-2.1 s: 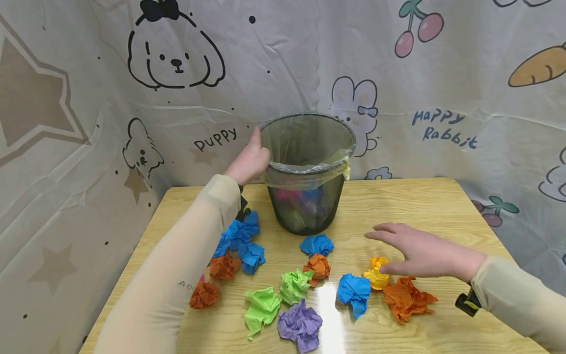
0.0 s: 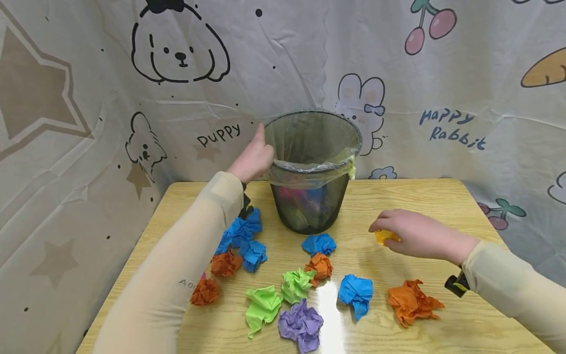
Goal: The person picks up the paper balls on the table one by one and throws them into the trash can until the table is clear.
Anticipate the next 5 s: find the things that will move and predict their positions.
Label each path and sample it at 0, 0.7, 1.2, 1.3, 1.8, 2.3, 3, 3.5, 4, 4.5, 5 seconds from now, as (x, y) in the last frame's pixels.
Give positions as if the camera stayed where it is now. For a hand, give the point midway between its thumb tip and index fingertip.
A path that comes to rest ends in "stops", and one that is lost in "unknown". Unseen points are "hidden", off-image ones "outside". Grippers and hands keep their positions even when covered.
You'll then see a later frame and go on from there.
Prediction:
yellow crumpled paper ball: (385, 236) (391, 207) (397, 174) (397, 169) (385, 141) (361, 129) (319, 138) (305, 141) (301, 147) (294, 215) (294, 215)
right hand: (367, 236) (375, 207) (378, 175) (378, 169) (368, 143) (344, 133) (303, 141) (290, 143) (288, 147) (300, 134) (348, 161)

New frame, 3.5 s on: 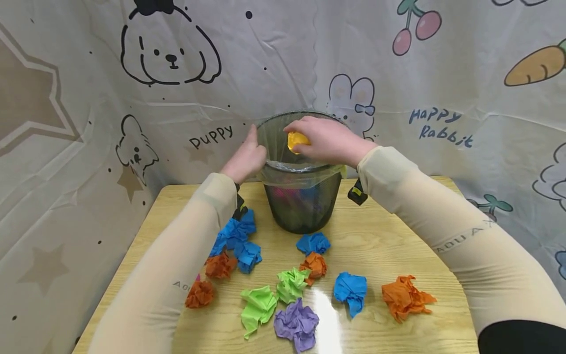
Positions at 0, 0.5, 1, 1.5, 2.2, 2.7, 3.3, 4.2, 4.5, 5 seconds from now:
yellow crumpled paper ball: (297, 142) (293, 148) (288, 215) stops
orange crumpled paper ball: (405, 297) (405, 297) (405, 297) (405, 297) (405, 297) (399, 297) (396, 298) (396, 298) (398, 297) (399, 281)
right hand: (283, 143) (280, 147) (292, 135) (340, 161) (367, 246) (378, 280) (377, 289) (385, 291) (385, 288) (385, 275)

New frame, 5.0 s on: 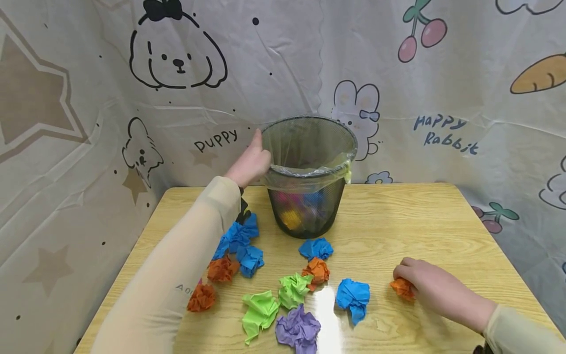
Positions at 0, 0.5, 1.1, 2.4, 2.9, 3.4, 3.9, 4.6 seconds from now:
orange crumpled paper ball: (403, 288) (400, 250) (405, 229) (402, 161) (372, 141) (334, 135) (315, 138) (303, 150)
right hand: (389, 281) (388, 245) (393, 225) (393, 158) (365, 138) (329, 133) (310, 136) (298, 144)

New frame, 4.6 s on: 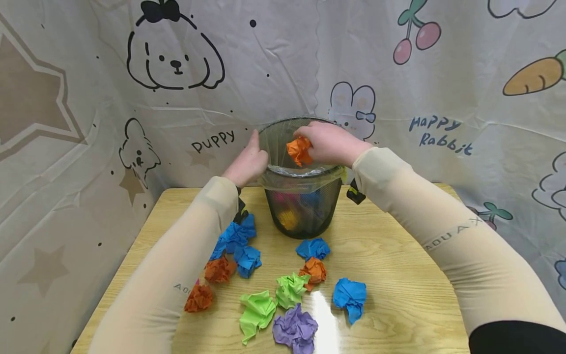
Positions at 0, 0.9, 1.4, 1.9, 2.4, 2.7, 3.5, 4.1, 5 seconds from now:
orange crumpled paper ball: (300, 150) (290, 201) stops
right hand: (296, 145) (297, 145) (305, 182) (312, 223) (324, 276) (332, 293) (334, 301) (334, 305) (339, 296)

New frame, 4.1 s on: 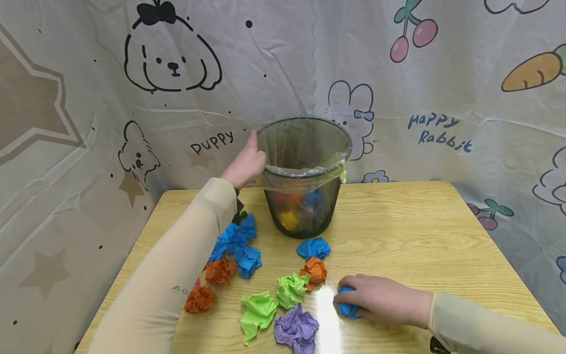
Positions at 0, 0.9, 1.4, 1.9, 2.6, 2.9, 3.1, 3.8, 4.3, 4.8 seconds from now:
blue crumpled paper ball: (348, 303) (351, 303) (351, 287) (351, 267) (350, 234) (350, 211) (349, 196) (343, 149) (329, 141) (316, 139)
right hand: (335, 304) (339, 295) (340, 283) (340, 265) (340, 231) (340, 211) (340, 196) (331, 151) (317, 143) (304, 142)

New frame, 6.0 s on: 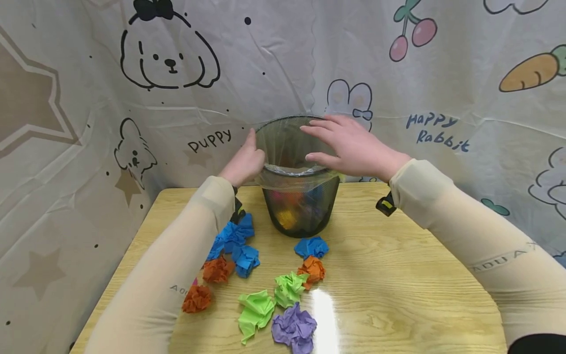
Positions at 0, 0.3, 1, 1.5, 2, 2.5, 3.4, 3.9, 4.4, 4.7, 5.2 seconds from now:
purple crumpled paper ball: (294, 326) (294, 326) (294, 326) (294, 326) (294, 326) (291, 338) (291, 341) (291, 344) (292, 343) (292, 344) (290, 329)
right hand: (298, 145) (295, 162) (287, 235) (285, 294) (287, 327) (286, 339) (288, 343) (289, 340) (290, 335) (290, 335) (289, 318)

